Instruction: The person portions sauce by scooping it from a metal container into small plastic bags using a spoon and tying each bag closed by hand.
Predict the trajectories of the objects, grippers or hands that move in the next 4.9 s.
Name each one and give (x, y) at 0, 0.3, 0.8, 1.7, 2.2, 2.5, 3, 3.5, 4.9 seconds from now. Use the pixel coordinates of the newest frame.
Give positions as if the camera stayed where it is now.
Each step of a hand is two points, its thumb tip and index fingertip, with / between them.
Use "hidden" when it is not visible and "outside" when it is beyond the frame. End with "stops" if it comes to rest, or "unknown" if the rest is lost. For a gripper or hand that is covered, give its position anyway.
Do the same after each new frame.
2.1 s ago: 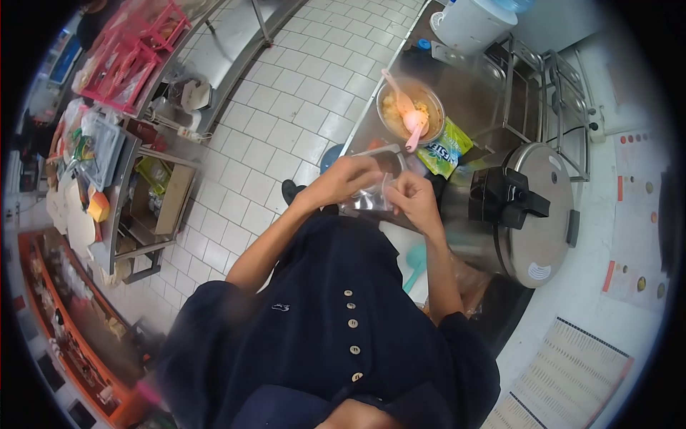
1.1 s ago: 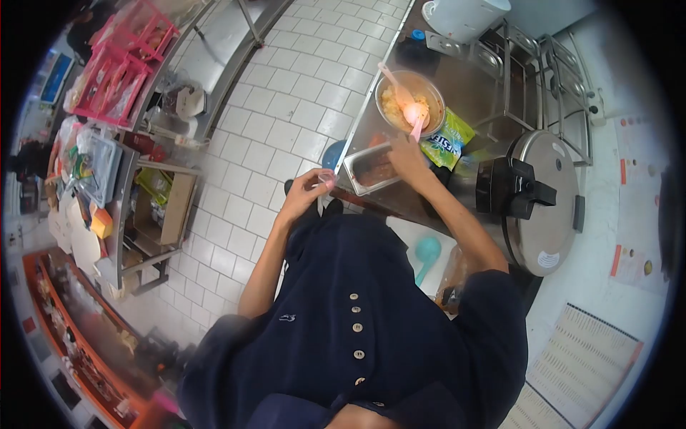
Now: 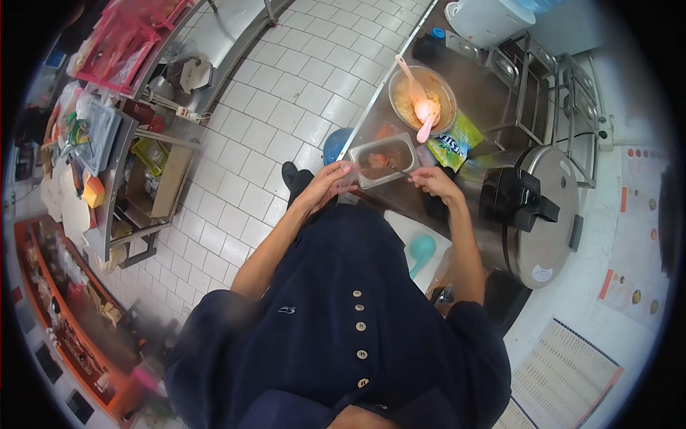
small metal spoon: (397, 169) (400, 173) (401, 168) (405, 156) (421, 151) (415, 151) (405, 151) (396, 151) (396, 151)
small clear plastic bag: (347, 184) (347, 184) (340, 168) (381, 156) (379, 150) (381, 150) (381, 156) (382, 153) hidden
left hand: (346, 166)/(357, 167) (346, 165)/(356, 167) (352, 170)/(346, 156) (389, 168)/(394, 144) (386, 161)/(386, 136) (383, 159)/(380, 133) (376, 149)/(376, 140) (376, 146)/(376, 143) (198, 184)/(198, 184)
right hand: (412, 179)/(410, 181) (414, 187)/(411, 188) (416, 181)/(413, 183) (429, 164)/(426, 159) (452, 167)/(449, 162) (403, 158)/(409, 153) (401, 153)/(400, 147) (401, 154)/(403, 148) outside

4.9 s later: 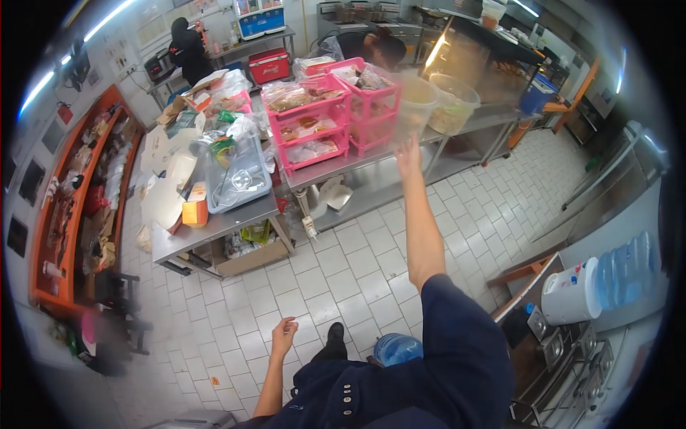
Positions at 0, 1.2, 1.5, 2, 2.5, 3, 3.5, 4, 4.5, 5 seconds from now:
small clear plastic bag: hidden hidden (460, 404) (456, 415) outside outside outside outside (424, 416) (405, 405)
left hand: (297, 325)/(295, 321) (375, 372)/(373, 369) (376, 387)/(374, 383) (399, 399)/(398, 393) outside outside/(437, 425) outside/(445, 425) outside outside/(434, 416) (414, 403)/(418, 396)
right hand: (415, 140)/(405, 138) (460, 399)/(464, 396) (456, 408)/(461, 403) (455, 417)/(460, 416) outside outside outside outside (463, 417)/(467, 415) (448, 409)/(449, 406)

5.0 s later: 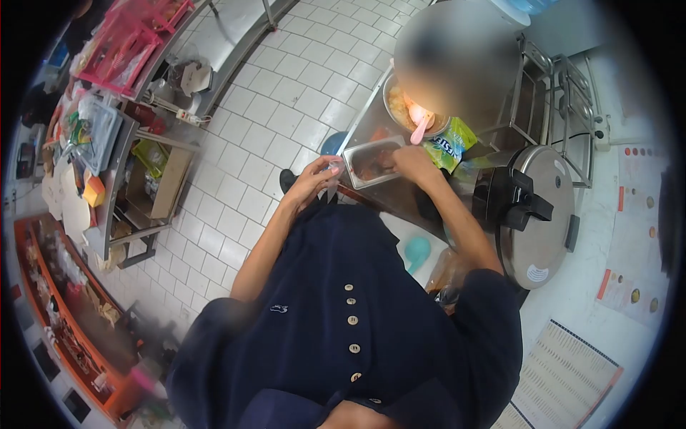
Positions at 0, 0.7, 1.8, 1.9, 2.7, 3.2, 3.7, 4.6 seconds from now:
small metal spoon: (384, 164) (380, 169) (391, 173) (395, 172) (389, 174) (389, 172) (394, 170) (405, 156)
small clear plastic bag: (331, 179) (339, 179) (337, 178) (337, 178) (334, 179) (327, 154) (365, 162) (372, 154)
right hand: (401, 164)/(401, 161) (396, 167)/(397, 168) (403, 181)/(402, 184) (405, 186)/(403, 189) (402, 187)/(398, 191) (402, 183)/(398, 187) (411, 179)/(407, 184) (426, 164)/(424, 161)

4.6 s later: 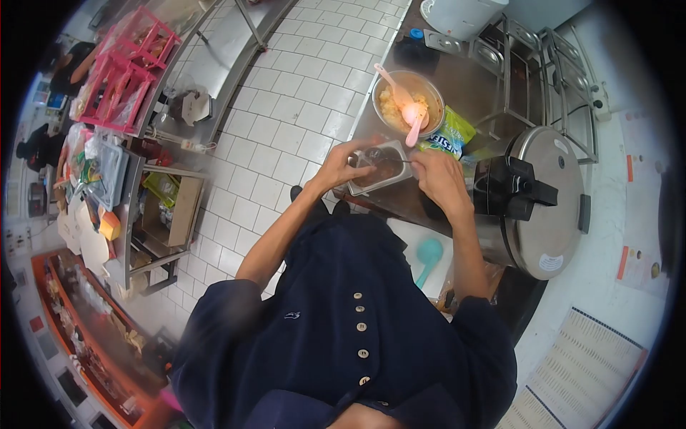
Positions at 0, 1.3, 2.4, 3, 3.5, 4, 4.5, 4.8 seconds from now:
small clear plastic bag: (366, 163) (363, 158) (349, 158) (284, 156) (257, 83) hidden hidden hidden
left hand: (374, 170)/(374, 145) (369, 164)/(357, 131) (343, 152)/(342, 150) (272, 153)/(275, 151) (229, 295)/(236, 297) (215, 303)/(221, 306) (192, 320)/(196, 321) (190, 355)/(191, 351)
right hand: (418, 166)/(416, 163) (383, 160)/(383, 153) (361, 155)/(364, 153) (289, 146)/(290, 144) (254, 80)/(257, 75) (223, 212)/(223, 210) (178, 272)/(185, 267) (133, 327)/(135, 327)

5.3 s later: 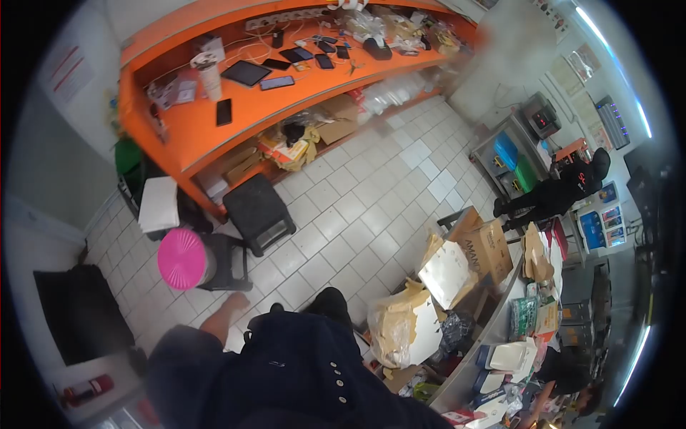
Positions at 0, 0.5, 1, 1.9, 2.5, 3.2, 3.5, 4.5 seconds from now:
left hand: (248, 306)/(244, 308) (352, 153)/(348, 141) (353, 59)/(347, 52) (372, 135)/(368, 137) (357, 250)/(356, 251) (346, 407)/(345, 403) outside outside
right hand: (344, 334)/(341, 336) (392, 258)/(391, 262) (383, 139)/(382, 143) (380, 154)/(378, 158) (333, 323)/(333, 321) (263, 344)/(264, 344) outside outside

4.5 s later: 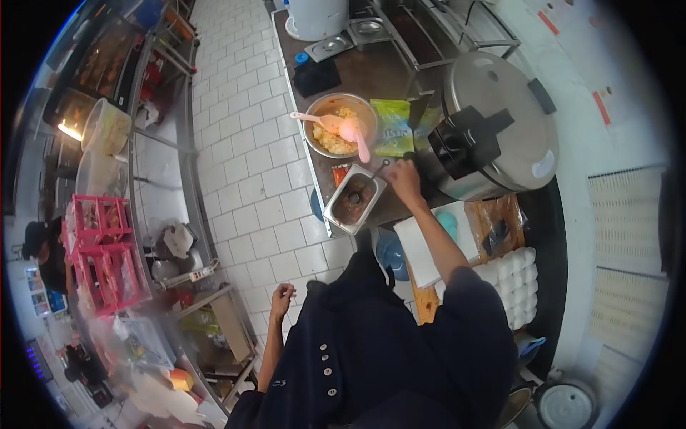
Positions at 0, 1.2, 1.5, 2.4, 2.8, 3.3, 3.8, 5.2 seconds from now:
small metal spoon: (368, 183) (368, 183) (368, 183) (362, 190) (360, 193) (355, 211) (362, 210) (365, 201)
small clear plastic bag: (386, 167) (308, 248) (305, 245) (289, 234) (323, 239) (328, 234) (328, 232) (319, 216)
left hand: (291, 286)/(292, 287) (291, 244)/(290, 244) (296, 240)/(294, 251) (300, 244)/(290, 229) (312, 227)/(325, 223) (319, 218)/(332, 218) (322, 219)/(334, 218) (330, 217)/(319, 205)
right hand: (388, 176)/(389, 171) (299, 238)/(306, 240) (295, 227)/(309, 232) (329, 187)/(329, 182) (379, 185)/(377, 175) (366, 207)/(365, 206) (378, 204)/(373, 207) (387, 203)/(382, 204)

